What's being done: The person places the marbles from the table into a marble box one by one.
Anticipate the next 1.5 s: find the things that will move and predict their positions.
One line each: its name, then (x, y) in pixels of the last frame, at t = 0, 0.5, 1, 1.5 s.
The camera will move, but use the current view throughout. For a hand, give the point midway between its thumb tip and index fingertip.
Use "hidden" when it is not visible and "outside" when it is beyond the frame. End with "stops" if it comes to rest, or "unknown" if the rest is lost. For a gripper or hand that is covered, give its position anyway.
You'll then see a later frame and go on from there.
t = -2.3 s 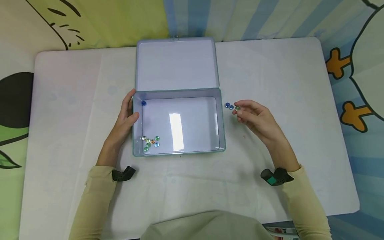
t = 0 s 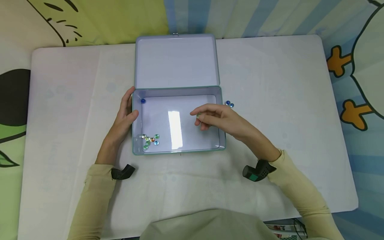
green glass marble: (198, 117) (186, 116) (173, 112) (173, 111)
right hand: (194, 117) (181, 118) (170, 117) (168, 118)

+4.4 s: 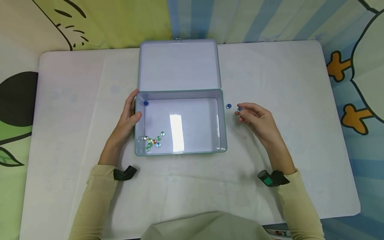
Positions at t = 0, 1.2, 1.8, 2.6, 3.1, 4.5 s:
light blue glass marble: (239, 109) (212, 116) (182, 114) (175, 106) (175, 108) (163, 146)
right hand: (238, 110) (210, 116) (179, 113) (167, 114) (167, 116) (233, 113)

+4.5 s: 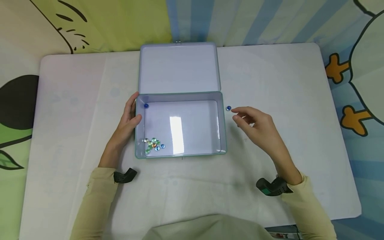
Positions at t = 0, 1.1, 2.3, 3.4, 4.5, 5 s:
dark blue glass marble: (229, 108) (229, 109) (232, 112) (216, 120) hidden hidden
right hand: (233, 115) (227, 110) (230, 111) (212, 119) (163, 122) (159, 124)

